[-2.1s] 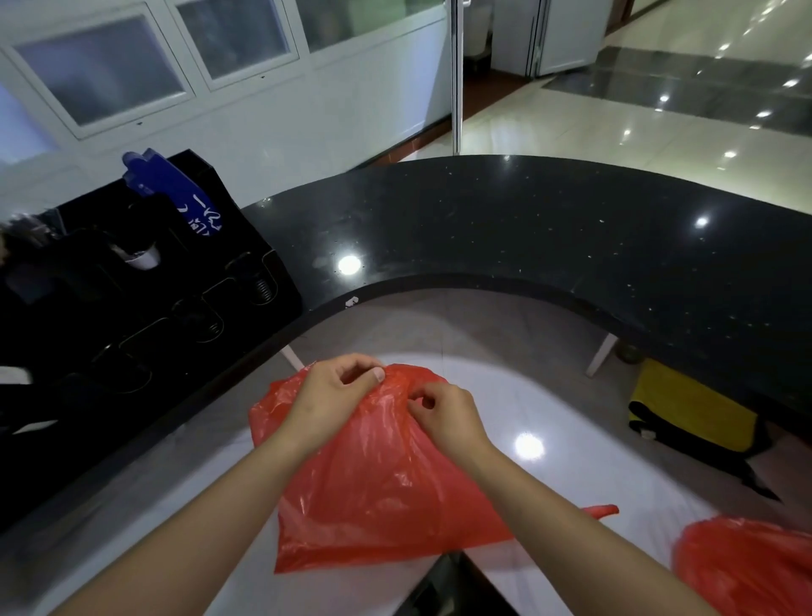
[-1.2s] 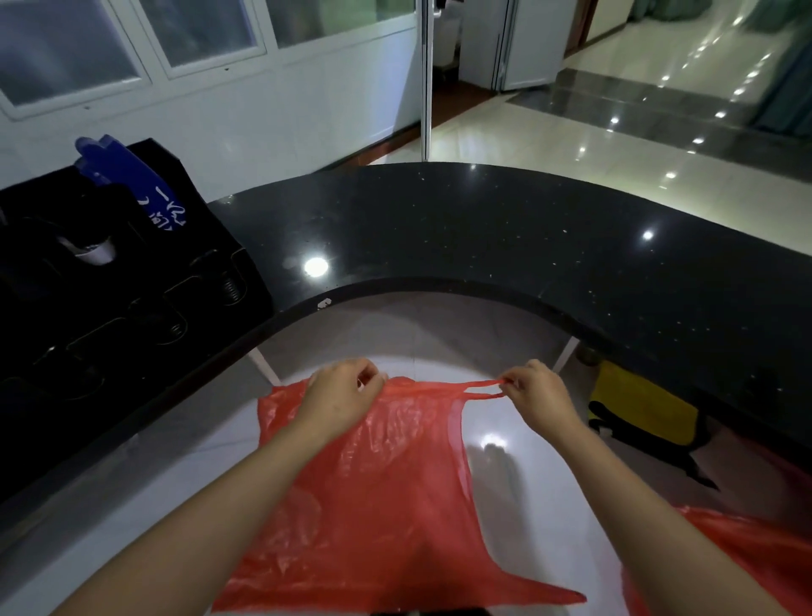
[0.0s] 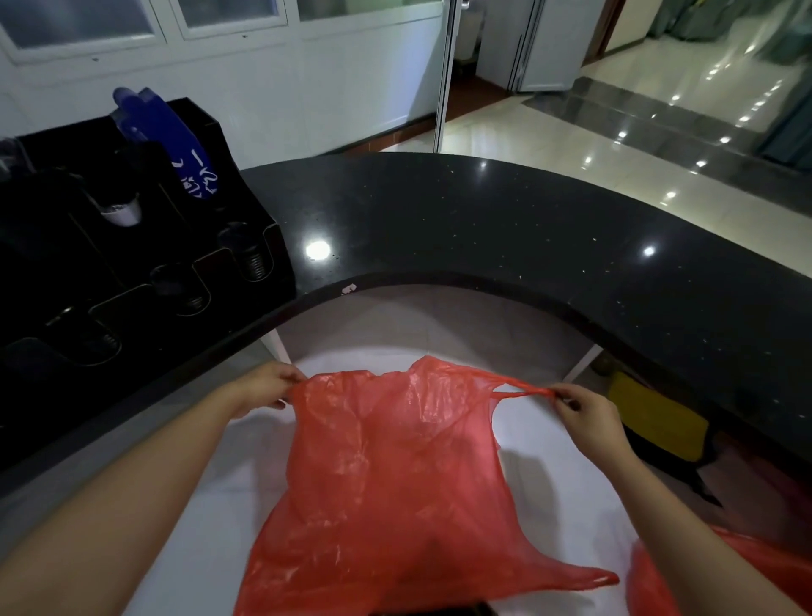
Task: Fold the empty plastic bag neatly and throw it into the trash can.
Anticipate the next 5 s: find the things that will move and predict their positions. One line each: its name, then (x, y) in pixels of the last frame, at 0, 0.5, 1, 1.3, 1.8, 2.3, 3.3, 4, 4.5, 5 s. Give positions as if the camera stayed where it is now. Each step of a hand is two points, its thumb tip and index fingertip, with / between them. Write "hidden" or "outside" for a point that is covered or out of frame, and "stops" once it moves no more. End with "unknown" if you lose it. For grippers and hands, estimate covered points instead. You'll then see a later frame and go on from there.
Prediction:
red plastic bag: (393, 493) (398, 503) (410, 512) (420, 494) (432, 498) (422, 457) (414, 473) (415, 470) (420, 463) (420, 462)
left hand: (297, 395)/(309, 394) (269, 402)/(272, 391) (264, 396)/(268, 397) (284, 376)/(290, 383) (366, 346)/(366, 351) (294, 473)/(304, 466) (327, 347)/(330, 351) (392, 386)/(383, 361) (388, 378)/(382, 355) (376, 455)/(375, 427)
right hand: (553, 399)/(546, 391) (565, 404)/(563, 403) (590, 401)/(591, 398) (585, 394)/(604, 379) (369, 362)/(374, 335) (399, 314)/(395, 313) (493, 354)/(491, 353) (415, 389)/(421, 366) (462, 379)/(474, 359) (456, 457)/(462, 428)

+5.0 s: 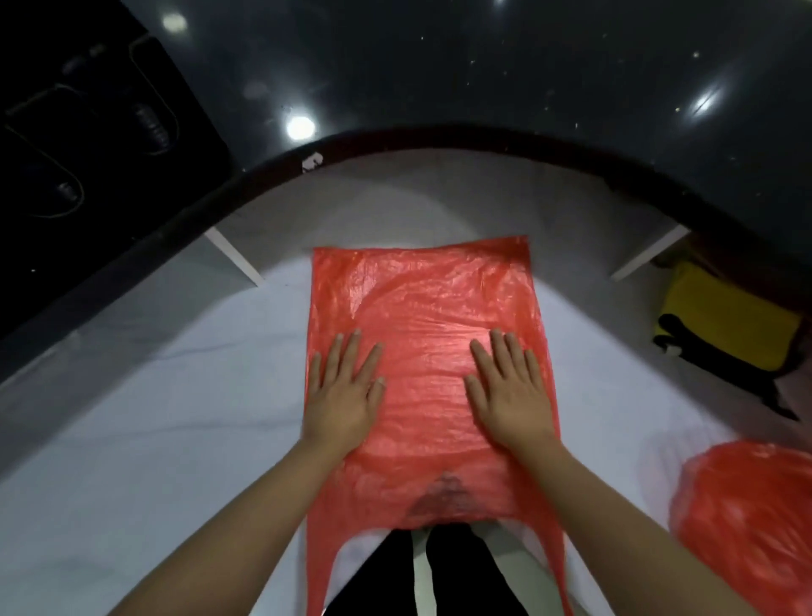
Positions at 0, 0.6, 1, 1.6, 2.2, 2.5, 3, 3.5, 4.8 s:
red plastic bag: (429, 384) (432, 352) (432, 357) (424, 347) (445, 345) (451, 346) (449, 384) (443, 394) (449, 432)
left hand: (375, 379)/(372, 345) (411, 391)/(411, 368) (370, 444)/(378, 408) (362, 385)/(364, 356) (388, 406)/(393, 361) (397, 408)/(398, 366) (387, 520)/(380, 459) (410, 543)/(411, 486) (422, 398)/(420, 395)
right hand: (473, 377)/(480, 342) (441, 396)/(446, 356) (507, 455)/(509, 413) (457, 458)/(461, 445) (467, 410)/(457, 372) (459, 435)/(464, 395) (482, 509)/(484, 451) (484, 508)/(485, 495) (544, 425)/(527, 399)

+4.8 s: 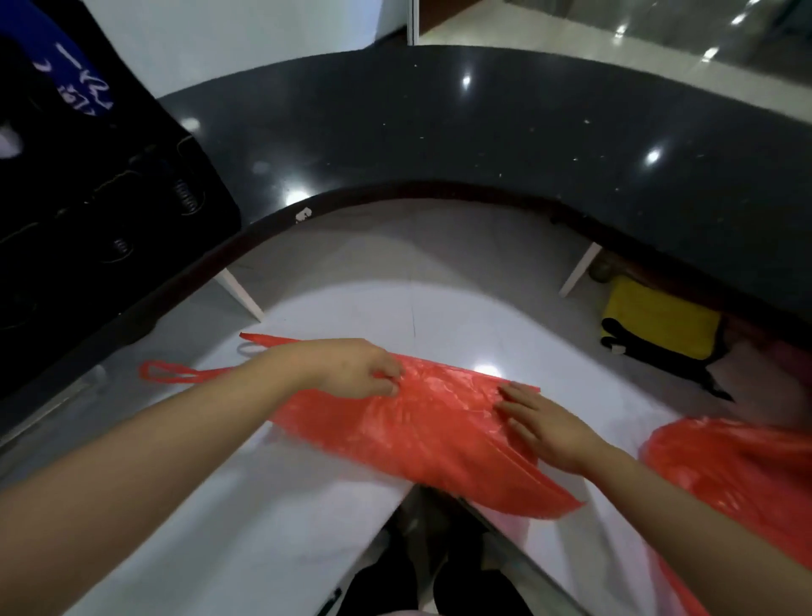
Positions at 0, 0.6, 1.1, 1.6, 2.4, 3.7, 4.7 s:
red plastic bag: (425, 425) (431, 413) (418, 409) (410, 406) (400, 407) (408, 410) (418, 412)
left hand: (396, 389)/(396, 390) (413, 353)/(409, 356) (413, 365)/(426, 344) (455, 388)/(449, 353) (284, 389)/(275, 362) (294, 369)/(284, 337) (313, 372)/(304, 374)
right hand: (510, 418)/(495, 399) (568, 386)/(545, 409) (535, 380)/(543, 407) (514, 350)/(522, 355) (453, 383)/(457, 354) (333, 398)/(325, 370) (384, 386)/(392, 353)

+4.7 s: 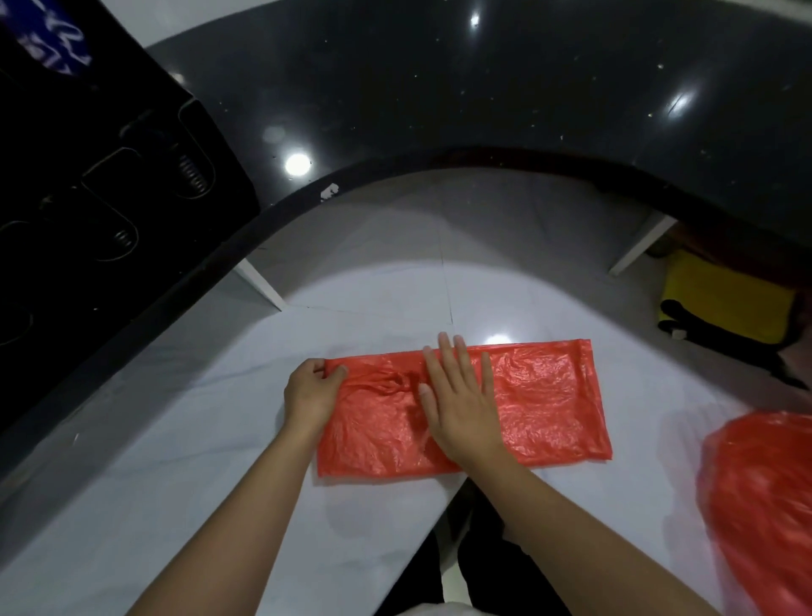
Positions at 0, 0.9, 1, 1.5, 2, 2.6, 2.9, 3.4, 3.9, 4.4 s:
red plastic bag: (463, 409) (444, 396) (450, 399) (447, 395) (447, 395) (445, 396) (443, 398) (440, 388) stops
left hand: (345, 366)/(334, 368) (414, 311)/(406, 293) (446, 317)/(437, 289) (508, 351)/(489, 338) (403, 398)/(393, 362) (391, 449)/(388, 384) (403, 427)/(398, 376) (444, 423)/(432, 377) (440, 412)/(437, 378) (436, 383)/(421, 342)
right hand: (426, 383)/(432, 346) (497, 394)/(495, 363) (500, 392)/(490, 365) (539, 400)/(513, 385) (508, 395)/(502, 372) (496, 416)/(498, 386) (497, 417)/(490, 389) (488, 396)/(499, 370) (451, 377)/(447, 343) (460, 369)/(460, 334)

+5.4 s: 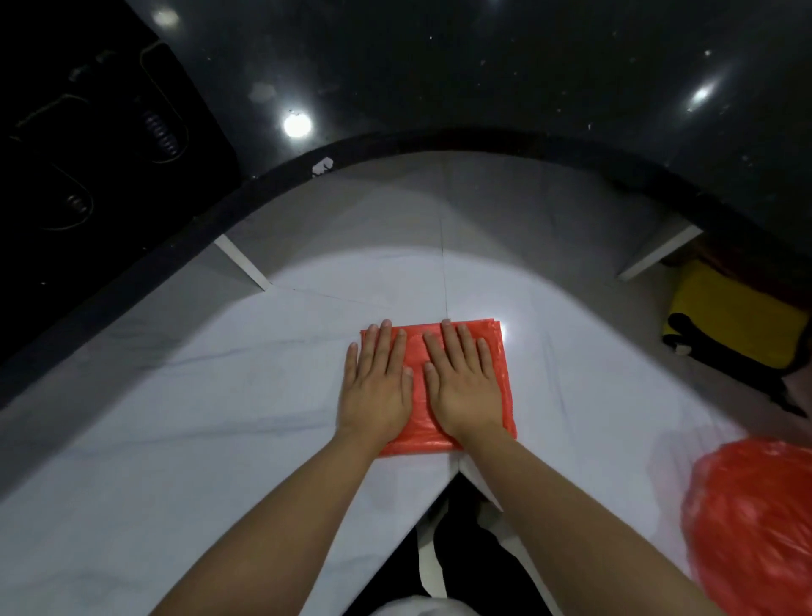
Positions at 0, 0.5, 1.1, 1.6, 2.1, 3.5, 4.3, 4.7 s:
red plastic bag: (434, 386) (439, 386) (437, 384) (455, 472) (457, 457) (455, 435) (468, 429) (464, 401)
left hand: (403, 368)/(393, 332) (403, 366)/(391, 330) (418, 410)/(415, 368) (405, 577)/(414, 497) (397, 510)/(400, 492) (425, 460)/(424, 413) (454, 479)/(456, 420) (481, 445)/(482, 403)
right hand: (432, 365)/(435, 331) (473, 356)/(476, 324) (455, 403)/(450, 368) (491, 546)/(483, 476) (521, 517)/(507, 480) (484, 451)/(492, 408) (548, 452)/(541, 432) (664, 497)/(653, 483)

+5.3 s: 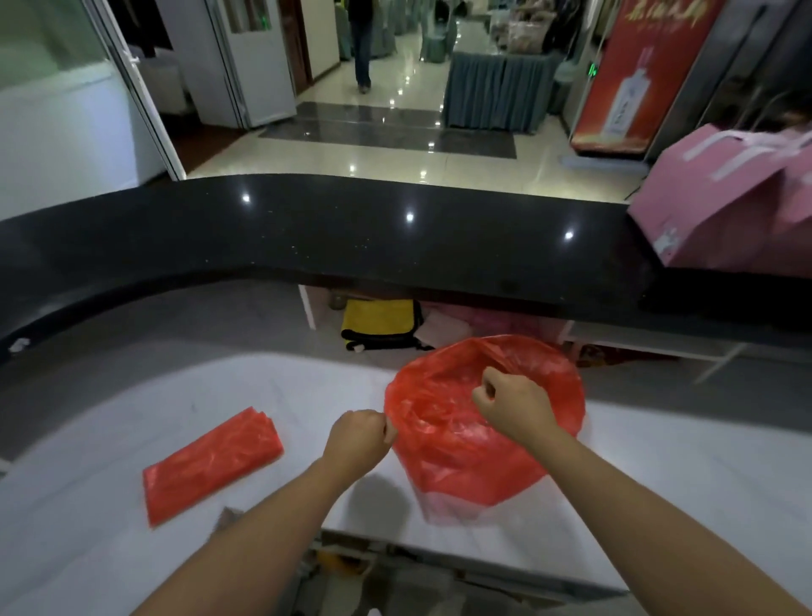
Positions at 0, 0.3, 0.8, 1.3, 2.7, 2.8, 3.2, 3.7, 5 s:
red plastic bag: (485, 417) (485, 417) (493, 411) (539, 423) (395, 419) (396, 421) (395, 418) (380, 417) (381, 432)
left hand: (384, 423)/(368, 441) (389, 436)/(382, 459) (363, 444)/(368, 449) (457, 431)/(464, 430) (329, 486)/(310, 457) (328, 495)/(314, 459) (290, 468)/(300, 457) (256, 487)/(272, 472) (256, 500)/(263, 516)
right hand: (482, 389)/(496, 396) (453, 414)/(459, 415) (429, 435)/(429, 442) (546, 462)/(544, 463) (511, 470)/(510, 472) (514, 472)/(512, 473) (545, 460)/(545, 453) (549, 472)/(547, 464) (573, 506)/(572, 509)

